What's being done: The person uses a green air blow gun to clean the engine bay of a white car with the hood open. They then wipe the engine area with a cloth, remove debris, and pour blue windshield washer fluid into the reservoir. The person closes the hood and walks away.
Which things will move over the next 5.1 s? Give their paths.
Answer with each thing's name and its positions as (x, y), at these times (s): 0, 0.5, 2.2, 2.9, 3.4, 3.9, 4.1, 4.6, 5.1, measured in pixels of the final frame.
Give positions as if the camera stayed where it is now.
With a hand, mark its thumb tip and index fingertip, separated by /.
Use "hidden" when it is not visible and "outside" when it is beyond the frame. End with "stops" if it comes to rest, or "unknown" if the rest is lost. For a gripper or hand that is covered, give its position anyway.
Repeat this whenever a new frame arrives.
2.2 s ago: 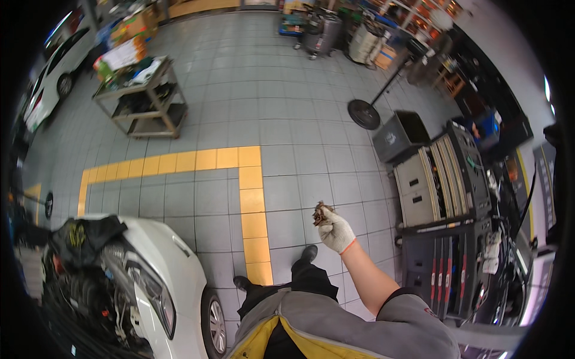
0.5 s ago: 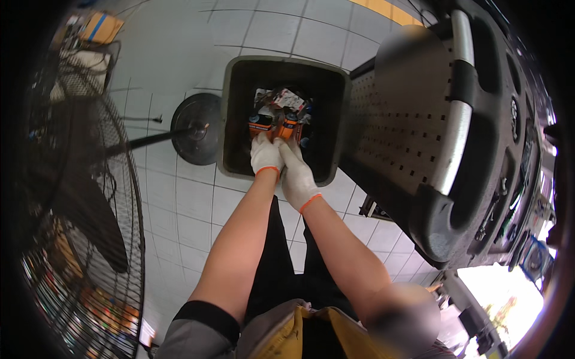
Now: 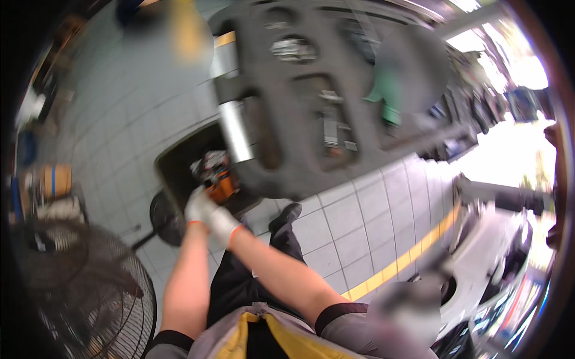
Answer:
left hand: (200, 187)/(208, 189) (196, 168)/(192, 163) (463, 267)/(462, 262) (464, 317)/(465, 317) (463, 313)/(463, 310) (464, 311)/(465, 309) (464, 314)/(465, 312) (464, 316)/(464, 314) (457, 310)/(456, 307)
right hand: (209, 194)/(204, 194) (395, 281)/(391, 278) (457, 324)/(458, 324) (457, 319)/(456, 318) (457, 321)/(458, 319) (457, 326)/(457, 323) (456, 326)/(457, 324) (462, 320)/(462, 319) (462, 314)/(461, 313)

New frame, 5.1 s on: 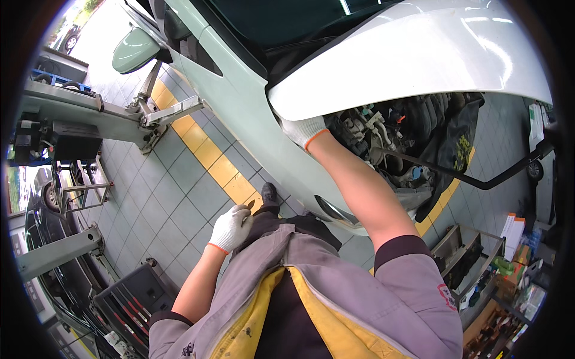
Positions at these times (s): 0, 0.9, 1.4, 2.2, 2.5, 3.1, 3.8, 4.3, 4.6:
single brown dry leaf: (251, 205) (234, 199) (236, 201) (227, 208) (228, 204) (218, 216) (249, 332) outside outside
small wad of dark leaf debris: hidden hidden hidden hidden hidden hidden (311, 140) (187, 322) (191, 357)
left hand: (251, 217)/(248, 215) (234, 213)/(234, 209) (236, 213)/(235, 211) (229, 219)/(228, 217) (229, 215)/(228, 214) (220, 226)/(220, 225) (253, 330)/(256, 330) outside outside
right hand: (279, 111)/(279, 105) (296, 110)/(299, 101) (278, 113)/(278, 103) (313, 114)/(315, 110) (296, 107)/(300, 99) (294, 104)/(295, 96) (302, 129)/(303, 121) (180, 322)/(179, 320) (189, 358)/(188, 357)

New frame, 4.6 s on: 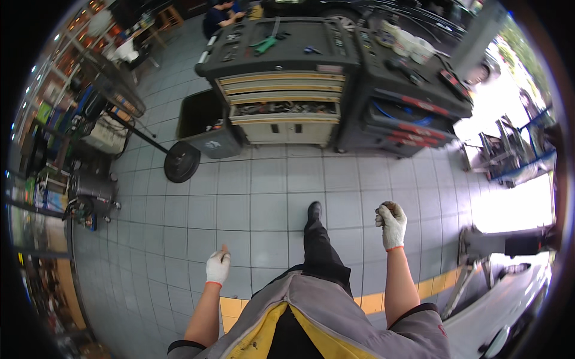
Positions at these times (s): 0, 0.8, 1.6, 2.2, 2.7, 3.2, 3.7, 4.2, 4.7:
single brown dry leaf: (225, 249) (196, 118) hidden hidden hidden hidden hidden hidden hidden
left hand: (227, 255)/(226, 256) (202, 121)/(202, 124) (188, 113)/(186, 114) (240, 175)/(239, 173) (339, 207)/(341, 207) (400, 358)/(400, 353) outside outside outside
right hand: (381, 207)/(381, 205) (205, 119)/(206, 121) (190, 104)/(189, 109) (299, 291)/(299, 284) (211, 345)/(210, 346) outside outside outside outside

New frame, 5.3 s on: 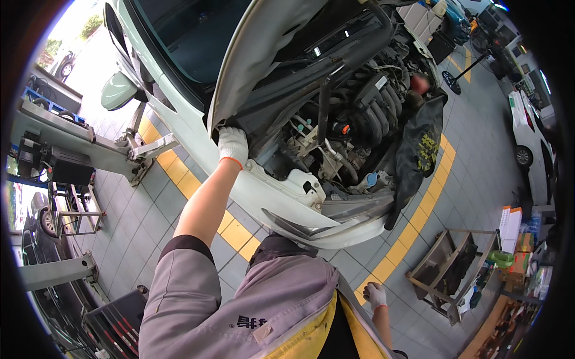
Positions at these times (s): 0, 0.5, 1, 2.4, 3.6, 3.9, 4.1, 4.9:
left hand: (240, 141)/(238, 135) (242, 142)/(240, 137) (238, 140)/(237, 137) outside outside outside outside outside
right hand: (369, 285)/(367, 284) (365, 285)/(363, 284) (355, 287)/(353, 287) (383, 260)/(382, 258) outside outside outside outside

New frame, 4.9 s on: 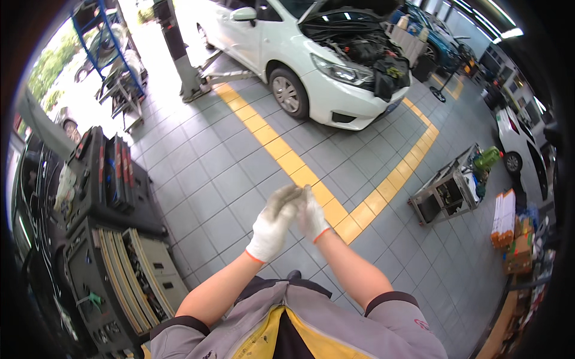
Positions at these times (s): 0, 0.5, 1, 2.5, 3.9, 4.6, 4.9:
left hand: (291, 209)/(294, 191) (341, 148)/(347, 150) (384, 103)/(384, 119) (461, 113)/(459, 118) (385, 88)/(384, 92) (356, 75)/(353, 77) (355, 72)/(352, 73)
right hand: (297, 191)/(282, 187) (335, 156)/(335, 137) (389, 117)/(378, 111) (461, 115)/(461, 120) (445, 107)/(443, 108) (434, 97)/(433, 99) (428, 86)/(427, 89)

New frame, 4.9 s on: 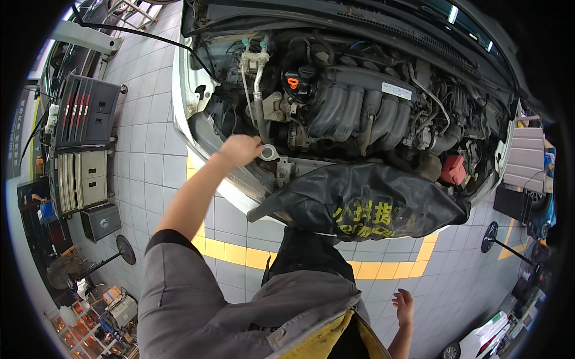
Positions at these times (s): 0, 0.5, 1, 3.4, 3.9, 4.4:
left hand: (257, 149)/(254, 145) (258, 137)/(260, 136) (241, 141)/(243, 138) unknown
right hand: (399, 295)/(397, 290) (386, 304)/(385, 300) (371, 303)/(372, 299) unknown

